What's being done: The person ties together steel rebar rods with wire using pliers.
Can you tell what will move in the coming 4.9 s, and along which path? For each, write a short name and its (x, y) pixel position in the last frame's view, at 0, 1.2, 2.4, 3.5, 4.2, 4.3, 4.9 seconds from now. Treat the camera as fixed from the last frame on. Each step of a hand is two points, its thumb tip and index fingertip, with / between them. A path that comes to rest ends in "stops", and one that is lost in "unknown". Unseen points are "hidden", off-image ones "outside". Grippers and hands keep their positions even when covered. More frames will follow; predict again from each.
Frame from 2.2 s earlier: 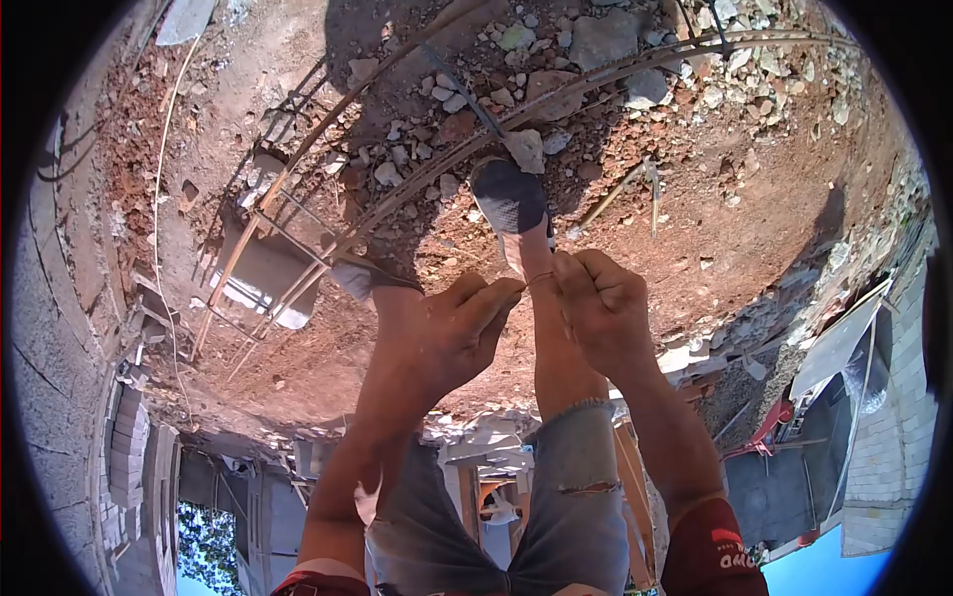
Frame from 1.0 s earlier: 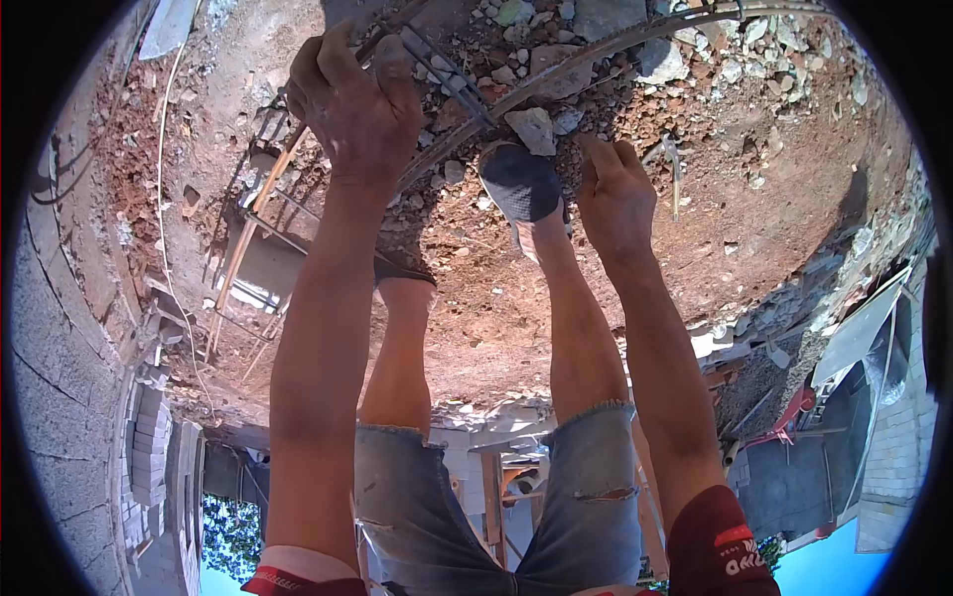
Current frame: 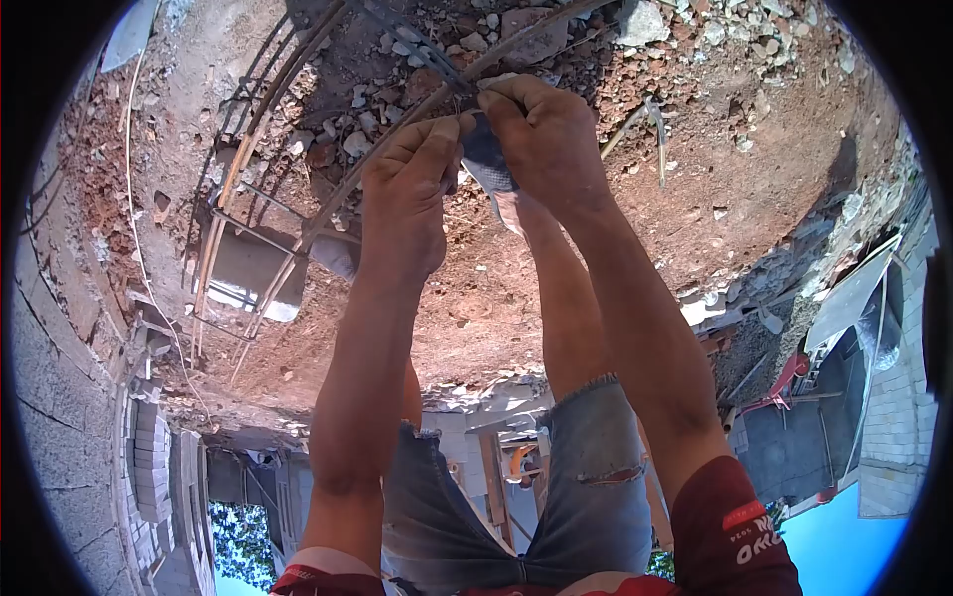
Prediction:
long-handled steel pliers: (640, 130) (640, 130) (640, 130) (640, 130) (640, 130) (629, 130) (616, 126)
short piece of thin tie wire: (466, 107) (470, 80) (472, 96) (464, 100) (458, 84) (458, 82) (465, 88)
left hand: (449, 122)/(471, 122) (453, 110)/(460, 116) (459, 113)/(479, 109) (461, 117)/(481, 110) (452, 92)/(477, 101) (440, 96)/(471, 95) (532, 129)/(531, 126)
right hand: (492, 98)/(489, 101) (496, 64)/(496, 50) (483, 114)/(479, 117) (471, 96)/(479, 112) (630, 163)/(668, 163) (638, 161)/(672, 161) (617, 161)/(630, 162)

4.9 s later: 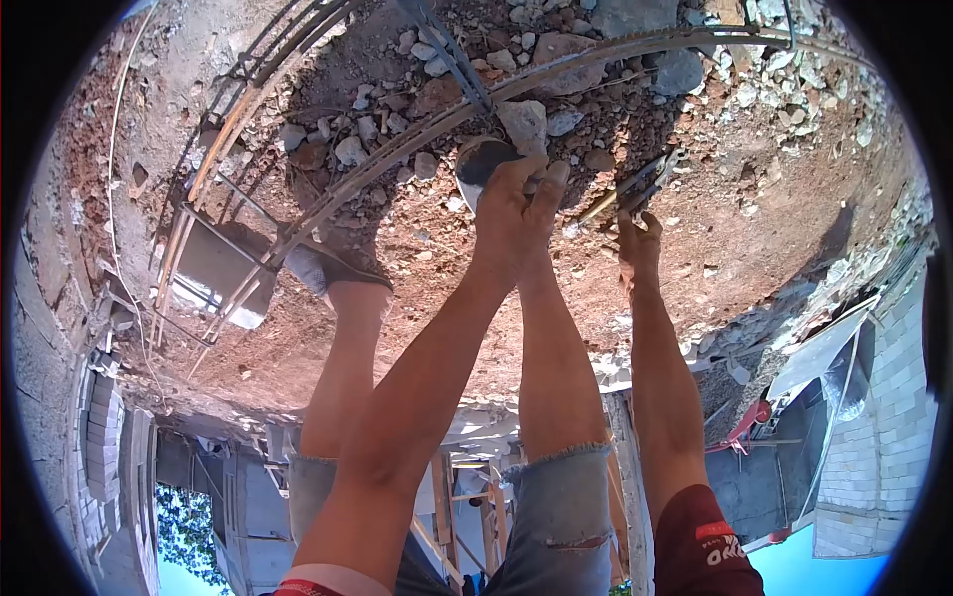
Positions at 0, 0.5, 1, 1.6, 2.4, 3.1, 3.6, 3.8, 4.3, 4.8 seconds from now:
long-handled steel pliers: (640, 185) (657, 175) (517, 222) (516, 230) (505, 256) (556, 218) (593, 198) (589, 188) (594, 211) (560, 211)
left hand: (549, 170)/(545, 165) (584, 166)/(552, 151) (499, 205)/(529, 208) (538, 176)/(555, 217) (523, 156)/(551, 200) (533, 177)/(517, 187) (536, 113)/(599, 161) (546, 115)/(586, 146) (566, 111)/(598, 169) (565, 151)/(580, 190)
right hand: (620, 210)/(632, 211) (653, 228)/(649, 221) (590, 291)/(574, 270) (523, 310)/(518, 286) (513, 328)/(484, 325) (582, 295)/(601, 300) (625, 283)/(639, 295) (644, 248)/(661, 246) (618, 288)/(636, 289) (562, 305)/(570, 299)

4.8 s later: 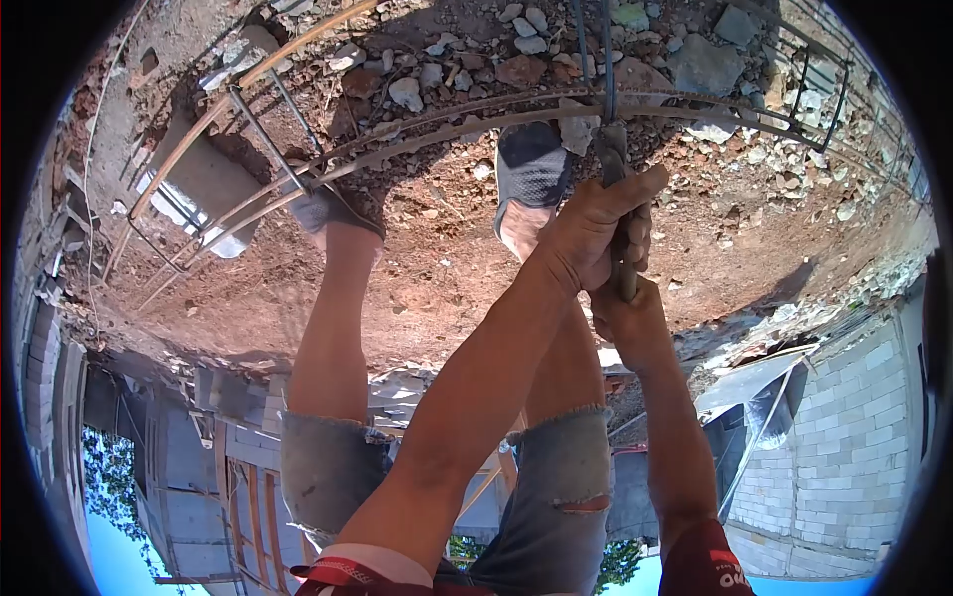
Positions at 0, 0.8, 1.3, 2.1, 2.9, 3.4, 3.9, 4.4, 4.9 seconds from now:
long-handled steel pliers: (618, 212) (603, 212) (587, 200) (577, 221) (457, 362) (242, 308) (251, 307) (281, 302) (301, 299)
bent length of thin tie wire: hidden hidden hidden hidden hidden hidden (445, 293) (437, 263) (541, 230)
left hand: (655, 173)/(644, 202) (647, 197)/(623, 213) (633, 176)/(627, 210) (605, 156)/(620, 205) (452, 355)/(487, 365) (224, 303)/(243, 274) (227, 296)/(247, 272) (260, 288)/(286, 266) (279, 283)/(303, 267)
right hand: (590, 288)/(592, 284) (557, 275)/(563, 272) (551, 265)/(574, 254) (542, 279)/(588, 254) (463, 427)/(469, 400) (350, 371)/(366, 353) (420, 323)/(438, 322) (427, 275)/(430, 276) (555, 229)/(547, 225)

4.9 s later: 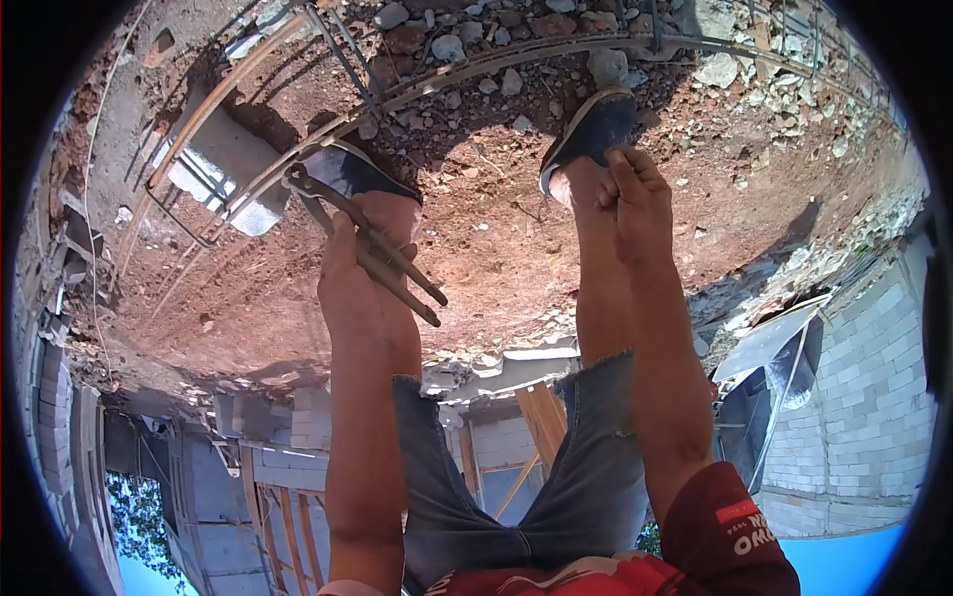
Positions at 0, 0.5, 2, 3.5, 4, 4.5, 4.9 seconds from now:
long-handled steel pliers: (362, 238) (354, 249) (443, 231) hidden hidden hidden hidden
bent length of thin tie wire: (608, 149) hidden hidden hidden hidden outside outside
left hand: (338, 220)/(363, 205) (331, 229)/(354, 211) (469, 218)/(469, 215) unknown
right hand: (617, 151)/(606, 150) (545, 219)/(566, 194) (850, 346)/(843, 337) outside outside outside outside

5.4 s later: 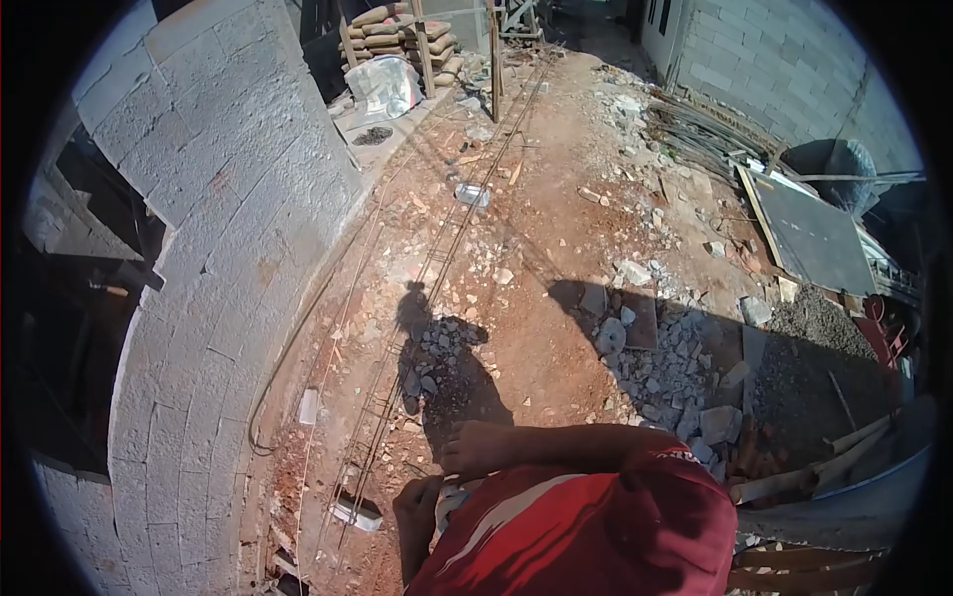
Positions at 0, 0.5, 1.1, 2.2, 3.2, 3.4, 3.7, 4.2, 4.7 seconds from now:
bent length of thin tie wire: (447, 475) (432, 475) (411, 475) (388, 512) (374, 439) (372, 427) (370, 411) hidden hidden
left hand: (435, 483)/(438, 480) (436, 488)/(436, 481) (412, 492)/(413, 481) (311, 580)/(319, 586) (314, 571)/(312, 567) (331, 534)/(334, 542) (371, 425)/(376, 428) (305, 415)/(309, 418) (332, 419)/(334, 432)
right hand: (455, 472)/(454, 465) (448, 477)/(447, 466) (417, 469)/(411, 464) (408, 508)/(401, 502) (445, 473)/(434, 472) (446, 456)/(437, 456) (384, 407)/(373, 409) (335, 375)/(341, 375) (372, 383)/(383, 386)

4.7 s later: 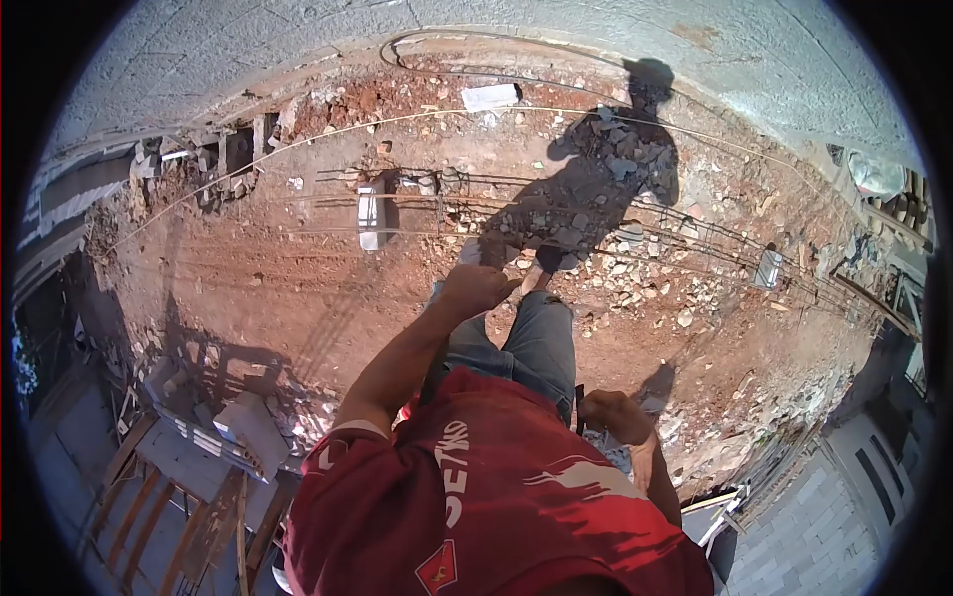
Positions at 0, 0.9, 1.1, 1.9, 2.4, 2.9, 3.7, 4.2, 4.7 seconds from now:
bent length of thin tie wire: hidden (545, 250) (538, 235) (521, 206) (532, 189) (525, 195) (525, 199) (516, 205) (519, 207)
left hand: (515, 290)/(496, 292) (511, 203)/(507, 198) (502, 194)/(493, 200) (515, 188)/(512, 192) (513, 216)/(524, 209) (522, 202)/(525, 196) (516, 208)/(517, 200) (513, 212)/(505, 213) (515, 215)/(511, 218)
right hand: (588, 404)/(585, 411) (562, 256)/(561, 258) (553, 247)/(551, 250) (525, 213)/(525, 212) (507, 187)/(506, 183) (534, 199)/(536, 200) (527, 204)/(527, 199) (523, 200)/(527, 196) (520, 202)/(520, 202)

